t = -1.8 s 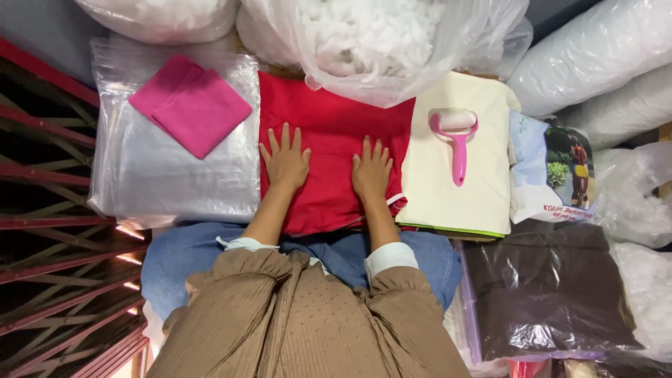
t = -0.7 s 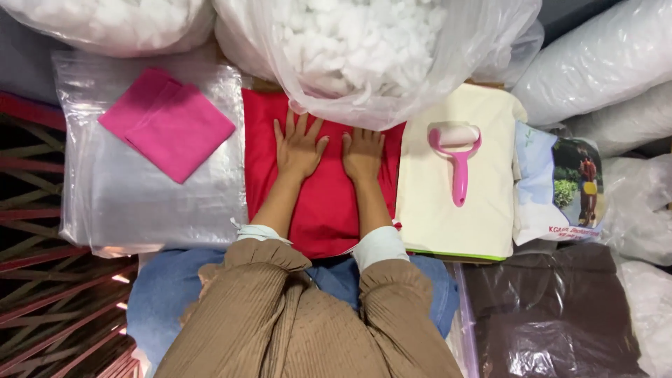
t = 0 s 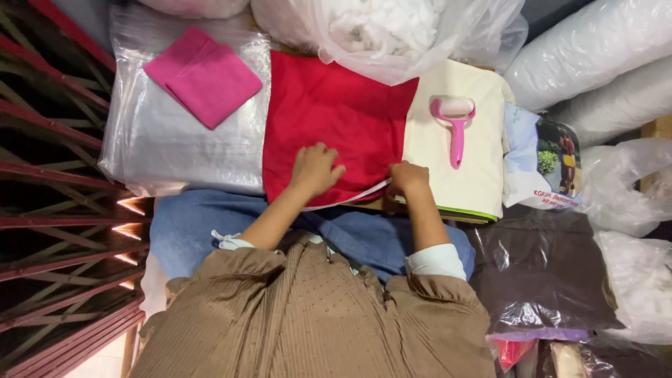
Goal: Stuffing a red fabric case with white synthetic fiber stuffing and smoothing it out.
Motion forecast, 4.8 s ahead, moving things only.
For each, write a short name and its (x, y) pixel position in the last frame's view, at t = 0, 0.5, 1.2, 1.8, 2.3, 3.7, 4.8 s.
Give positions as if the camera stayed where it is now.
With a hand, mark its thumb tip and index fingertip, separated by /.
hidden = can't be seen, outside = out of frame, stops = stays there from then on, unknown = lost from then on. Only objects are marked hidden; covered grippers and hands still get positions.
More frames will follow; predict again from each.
red fabric case: (336, 131) (369, 118) (385, 133) (392, 103) (369, 121) (342, 140) (343, 136)
left hand: (343, 168)/(336, 156) (291, 125)/(282, 106) (307, 89)/(311, 72) (300, 68)/(304, 68) (300, 83)/(308, 89) (314, 173)/(300, 151) (340, 95)/(319, 71)
right hand: (390, 198)/(391, 176) (453, 133)/(457, 136) (486, 106)/(484, 111) (530, 106)/(511, 112) (460, 104)/(453, 113) (395, 173)/(392, 148) (364, 90)/(379, 85)

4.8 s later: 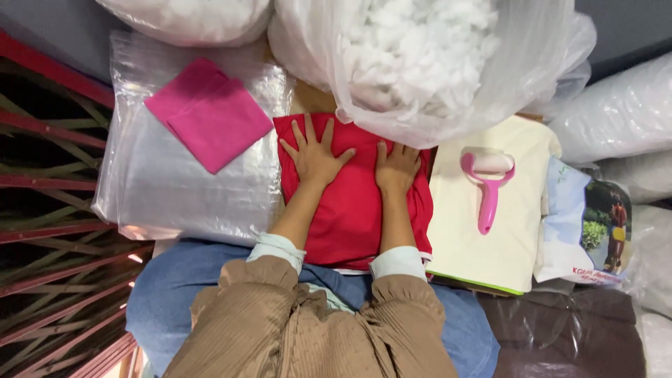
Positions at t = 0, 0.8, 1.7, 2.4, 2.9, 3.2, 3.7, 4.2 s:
red fabric case: (354, 191) (351, 196) (371, 187) (372, 168) (374, 184) (376, 176) (372, 174) (379, 188)
left hand: (353, 149)/(331, 122) (345, 200)/(348, 177) (317, 183)/(308, 165) (299, 148)/(310, 141) (291, 165)/(297, 130) (286, 170)/(285, 163) (288, 168)/(287, 164) (303, 150)/(303, 143)
right hand: (380, 143)/(395, 136) (364, 201)/(367, 179) (460, 185)/(460, 182) (457, 199)/(449, 188) (479, 191)/(471, 160) (480, 190)/(474, 166) (457, 181)/(461, 178) (462, 190)/(465, 177)

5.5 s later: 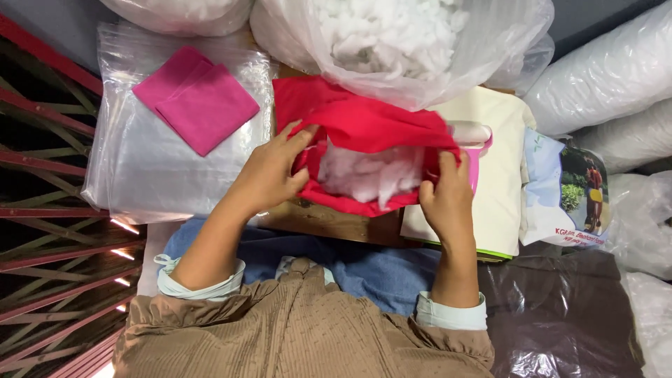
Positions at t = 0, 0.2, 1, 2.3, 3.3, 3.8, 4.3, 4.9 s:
red fabric case: (365, 145) (355, 151) (355, 154) (350, 148) stops
clump of white fiber stuffing: hidden hidden hidden hidden (418, 31) (448, 30) (406, 122) (356, 167)
left hand: (303, 173)/(316, 130) (289, 180)/(305, 140) (331, 125)/(340, 118) (351, 138)/(356, 120) (395, 38)/(415, 18) (352, 38)/(374, 20) (343, 119)/(340, 100) (341, 175)/(348, 166)
right hand: (430, 184)/(437, 157) (421, 197)/(417, 163) (409, 181)/(414, 134) (389, 153)/(391, 128) (422, 41)/(425, 20) (444, 34)/(452, 27) (413, 126)/(425, 118) (382, 181)/(372, 162)

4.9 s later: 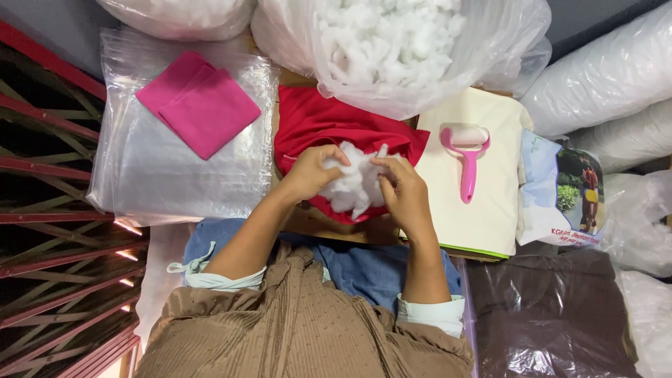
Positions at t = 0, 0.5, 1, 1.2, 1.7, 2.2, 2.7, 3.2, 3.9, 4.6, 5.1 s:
clump of white fiber stuffing: (355, 168) (353, 173) (369, 161) (377, 165) (350, 168) (341, 170) (354, 169) (365, 167) (353, 173) stops
left hand: (340, 176)/(347, 167) (336, 176)/(362, 144) (331, 157)/(334, 145) (330, 158)/(330, 155) (327, 169)/(334, 162) (329, 170)/(335, 156) (338, 173)/(344, 164) (336, 177)/(334, 156) (335, 186)/(341, 179) (346, 179)/(340, 157) (344, 191)/(339, 176)
right hand: (381, 181)/(371, 162) (366, 187)/(364, 151) (404, 161)/(407, 153) (401, 161)/(414, 152) (369, 192)/(362, 179) (356, 184)/(349, 171) (376, 208)/(369, 184) (387, 184)/(387, 165) (371, 191)/(365, 173) (374, 198)/(368, 178) (374, 187)/(371, 170)

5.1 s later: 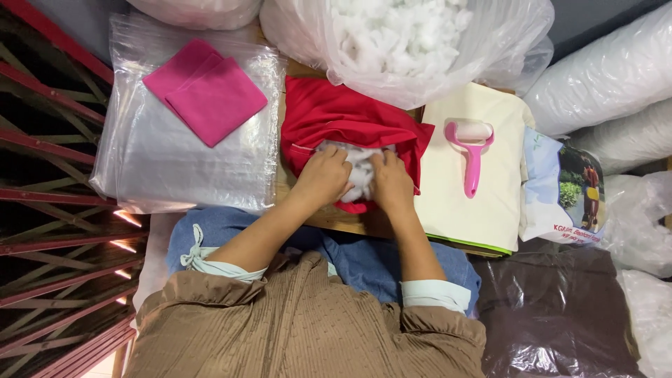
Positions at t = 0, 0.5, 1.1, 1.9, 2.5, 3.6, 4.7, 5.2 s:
clump of white fiber stuffing: hidden hidden (389, 44) (397, 129) (366, 164) (364, 159) (366, 166) (365, 155)
left hand: (348, 183)/(343, 168) (350, 179)/(345, 162) (370, 42)/(371, 42) (377, 133)/(378, 123) (344, 163)/(355, 150) (352, 167)/(355, 148) (353, 183)/(347, 159) (351, 199)/(358, 160)
right hand: (378, 180)/(375, 163) (370, 185)/(368, 162) (392, 75)/(395, 27) (423, 138)/(425, 126) (368, 200)/(367, 174) (365, 180)/(359, 166) (381, 184)/(375, 168) (365, 192)/(358, 186)

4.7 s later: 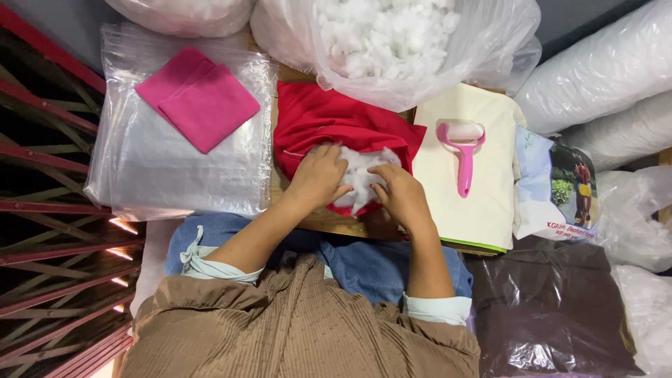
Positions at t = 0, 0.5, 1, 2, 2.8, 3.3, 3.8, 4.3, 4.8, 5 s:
red fabric case: (346, 142) (346, 142) (346, 142) (349, 143) (381, 161) (374, 148) (371, 155) (360, 175) (405, 209) (379, 203)
left hand: (348, 189)/(341, 165) (347, 204)/(352, 165) (335, 170)/(330, 161) (301, 151)/(295, 149) (275, 112)/(269, 107) (254, 117)/(262, 111) (287, 141)/(286, 118) (297, 156)/(303, 123) (283, 153)/(294, 133) (274, 132)/(287, 117)
right hand: (376, 189)/(370, 173) (361, 197)/(354, 191) (364, 187)/(362, 163) (407, 181)/(410, 180) (501, 153)/(507, 142) (490, 146)/(490, 148) (461, 134)/(458, 133) (436, 148)/(431, 150) (517, 159)/(510, 147) (477, 156)/(481, 137)

